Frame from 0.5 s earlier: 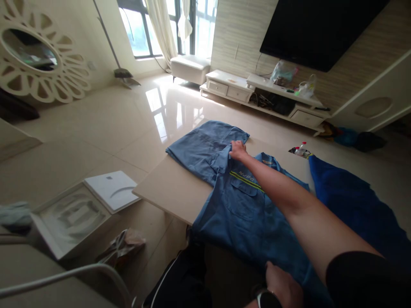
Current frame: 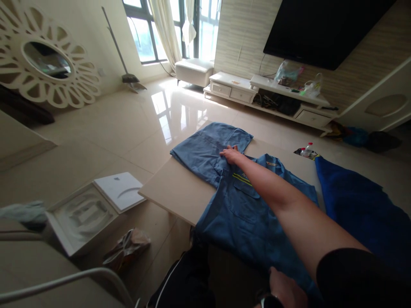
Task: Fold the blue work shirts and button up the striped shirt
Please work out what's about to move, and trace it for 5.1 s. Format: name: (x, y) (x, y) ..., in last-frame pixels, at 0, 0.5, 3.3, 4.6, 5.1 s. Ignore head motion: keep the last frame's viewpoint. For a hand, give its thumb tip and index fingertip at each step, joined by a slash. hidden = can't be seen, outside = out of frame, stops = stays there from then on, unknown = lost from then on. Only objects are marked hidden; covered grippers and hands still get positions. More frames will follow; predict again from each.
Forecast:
light blue work shirt with yellow stripe: (254, 214) (264, 219) (274, 239) (297, 237) (270, 213)
right hand: (228, 158)/(221, 158) (258, 181)/(254, 177) outside/(312, 306) (389, 239)/(388, 241) (332, 258)/(340, 257)

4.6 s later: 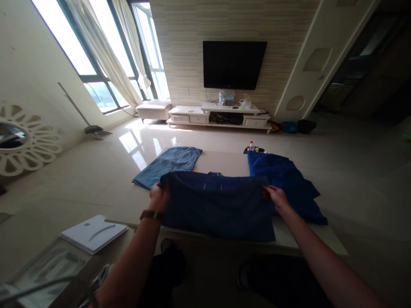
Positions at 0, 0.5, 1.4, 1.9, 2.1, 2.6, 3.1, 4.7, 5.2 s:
light blue work shirt with yellow stripe: (217, 205) (215, 201) (213, 202) (249, 202) (280, 175) (293, 166) (286, 183) stops
light blue work shirt with yellow stripe: (167, 164) (167, 164) (167, 164) (167, 164) (167, 164) (167, 164) (168, 168) outside outside
left hand: (165, 175)/(166, 170) (175, 204)/(165, 201) (159, 192)/(155, 191) (186, 166)/(186, 164) unknown
right hand: (261, 186)/(263, 187) (256, 214)/(262, 211) (261, 203)/(261, 202) (333, 180)/(335, 179) (378, 157)/(382, 153) (294, 188)/(296, 186) (269, 225)/(270, 225) (297, 268)/(301, 269) (404, 306)/(365, 286)

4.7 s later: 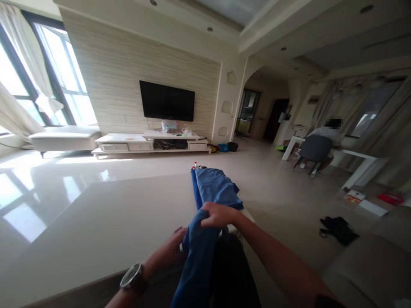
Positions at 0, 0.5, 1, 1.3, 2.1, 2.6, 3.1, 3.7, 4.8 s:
light blue work shirt with yellow stripe: (199, 257) (204, 245) (158, 186) (144, 130) (155, 221) (155, 217) (159, 207) (160, 198) (155, 198)
left hand: (188, 252)/(195, 237) (161, 277)/(163, 273) (71, 120)/(72, 121) (44, 120)/(46, 119) (102, 291)/(116, 266) (147, 262)/(151, 246) (156, 252)/(157, 231) (160, 216)/(160, 220) (163, 215)/(163, 227)
right hand: (200, 228)/(203, 228) (244, 222)/(233, 222) (195, 131)/(192, 129) (197, 127)/(190, 120) (205, 235)/(196, 229) (175, 257)/(169, 248) (160, 249)/(163, 243) (169, 225)/(169, 223) (165, 216)/(165, 218)

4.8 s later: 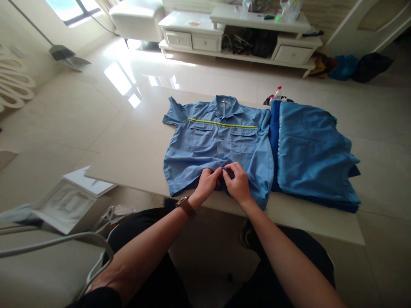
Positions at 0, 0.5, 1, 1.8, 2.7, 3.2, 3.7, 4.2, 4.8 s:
left hand: (223, 166)/(219, 181) (224, 166)/(222, 173) (222, 169)/(222, 175) (224, 169)/(223, 172) (223, 166)/(219, 171) (222, 169)/(219, 173) (224, 178)/(219, 183) (211, 203)/(209, 203) (206, 187)/(208, 184)
right hand: (225, 170)/(224, 172) (225, 168)/(225, 172) (224, 168)/(225, 172) (223, 166)/(226, 170) (225, 167)/(225, 168) (225, 168)/(226, 168) (233, 166)/(234, 168) (221, 180)/(223, 182) (213, 190)/(210, 187)

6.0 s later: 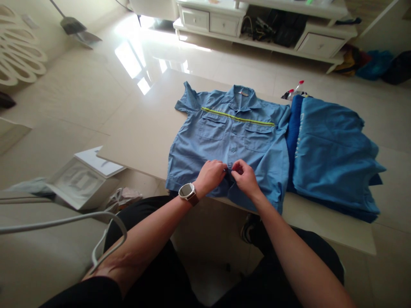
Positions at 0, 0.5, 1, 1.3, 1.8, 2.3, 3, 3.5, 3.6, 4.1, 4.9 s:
left hand: (225, 172)/(225, 173) (232, 181)/(233, 175) unknown
right hand: (233, 171)/(233, 171) (190, 209)/(193, 187) (221, 174)/(219, 169) (228, 176)/(224, 172) (231, 176)/(227, 174) (235, 175)/(234, 171) (233, 169)/(234, 168) (230, 170)/(231, 168) (229, 170)/(231, 169) (231, 169)/(230, 172) (236, 167)/(235, 170)

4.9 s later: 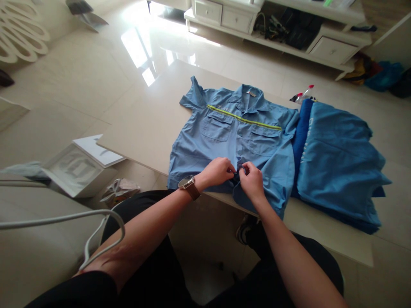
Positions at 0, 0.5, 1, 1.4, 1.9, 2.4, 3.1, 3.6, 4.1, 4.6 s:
light blue work shirt with yellow stripe: (236, 146) (233, 154) (233, 154) (231, 155) (231, 155) (231, 156) (229, 159) (228, 165) stops
left hand: (229, 174)/(235, 175) (228, 190)/(225, 192) (227, 180)/(227, 180) (232, 175)/(229, 169) (228, 169)/(231, 169) (227, 176)/(232, 177) (223, 176)/(224, 174) (229, 174)/(227, 170) (226, 171)/(227, 173) (226, 174)/(230, 175)
right hand: (241, 168)/(239, 170) (246, 175)/(241, 167) (233, 173)/(235, 172) (236, 171)/(236, 172) (237, 168)/(237, 170) (244, 168)/(245, 171) (234, 176)/(229, 167) (233, 174)/(238, 178) (235, 171)/(231, 171) (236, 170)/(234, 172)

